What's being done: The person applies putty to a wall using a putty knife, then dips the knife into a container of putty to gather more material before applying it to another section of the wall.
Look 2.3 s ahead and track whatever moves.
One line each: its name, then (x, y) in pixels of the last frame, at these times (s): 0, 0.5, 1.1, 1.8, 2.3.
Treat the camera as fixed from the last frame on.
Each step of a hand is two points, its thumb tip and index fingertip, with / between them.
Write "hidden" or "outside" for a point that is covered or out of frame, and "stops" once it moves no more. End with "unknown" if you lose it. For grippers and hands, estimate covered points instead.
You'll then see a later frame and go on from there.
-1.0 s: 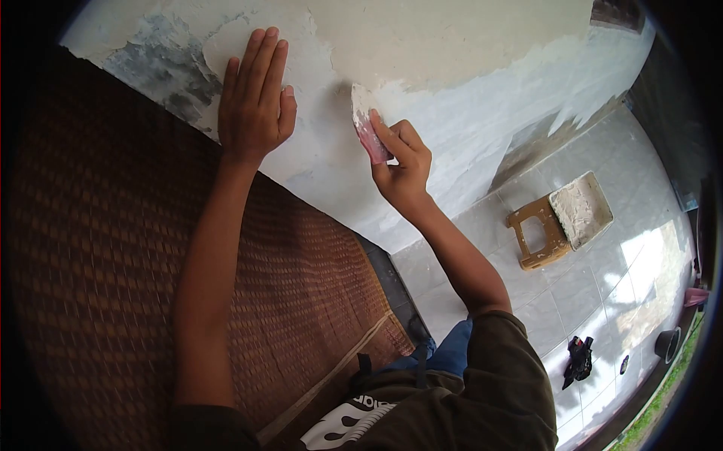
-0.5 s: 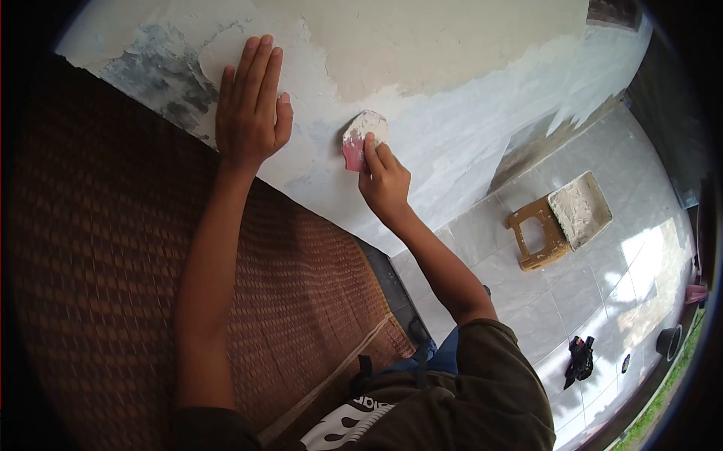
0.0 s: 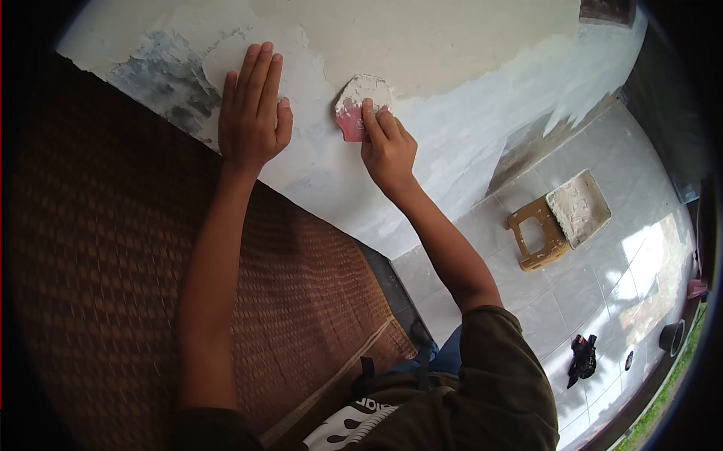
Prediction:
pink putty knife: (361, 107) (379, 119) (382, 108) (373, 141) (330, 180)
right hand: (373, 137)/(365, 103) (371, 151)/(366, 141) (393, 128)/(387, 98) (376, 166)/(378, 132) (341, 195)/(340, 164)

